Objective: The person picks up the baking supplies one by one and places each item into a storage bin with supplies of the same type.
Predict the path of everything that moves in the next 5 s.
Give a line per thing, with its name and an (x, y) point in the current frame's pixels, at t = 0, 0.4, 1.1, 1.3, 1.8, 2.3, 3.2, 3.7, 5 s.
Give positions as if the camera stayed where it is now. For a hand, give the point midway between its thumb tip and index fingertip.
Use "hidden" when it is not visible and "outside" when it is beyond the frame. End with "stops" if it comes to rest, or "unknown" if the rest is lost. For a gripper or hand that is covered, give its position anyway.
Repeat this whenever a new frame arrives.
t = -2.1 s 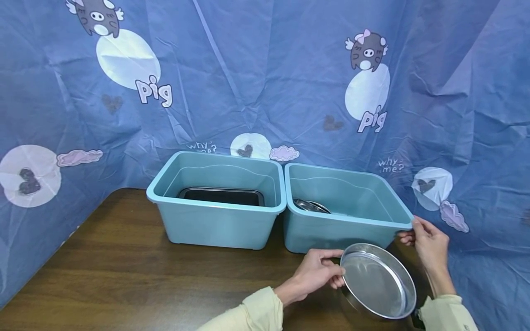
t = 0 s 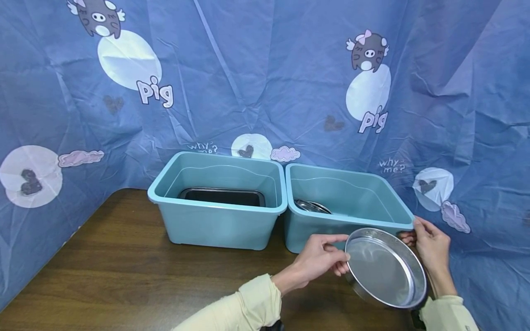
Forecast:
round metal flour sieve: (385, 268) (386, 263) (387, 256) (387, 251) (383, 242) (375, 230) (364, 218) (359, 211) (349, 201)
left hand: (345, 242) (346, 238) (347, 232) (346, 229) (341, 221) (335, 211) (327, 201) (323, 197) (317, 188)

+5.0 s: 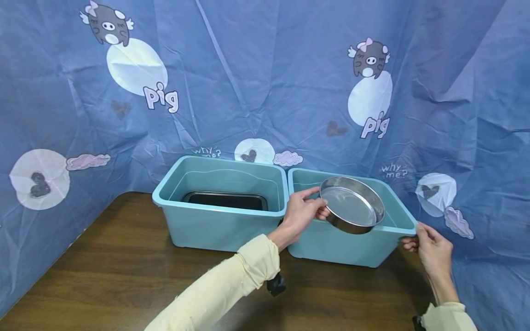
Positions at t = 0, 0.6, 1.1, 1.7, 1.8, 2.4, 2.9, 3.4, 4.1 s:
round metal flour sieve: (351, 205) (344, 198) (341, 194) (338, 193) (338, 192) (335, 194) (329, 208) (351, 215) (351, 215)
left hand: (319, 192) (313, 189) (312, 185) (311, 183) (311, 183) (310, 183) (312, 185) (312, 187) (310, 191)

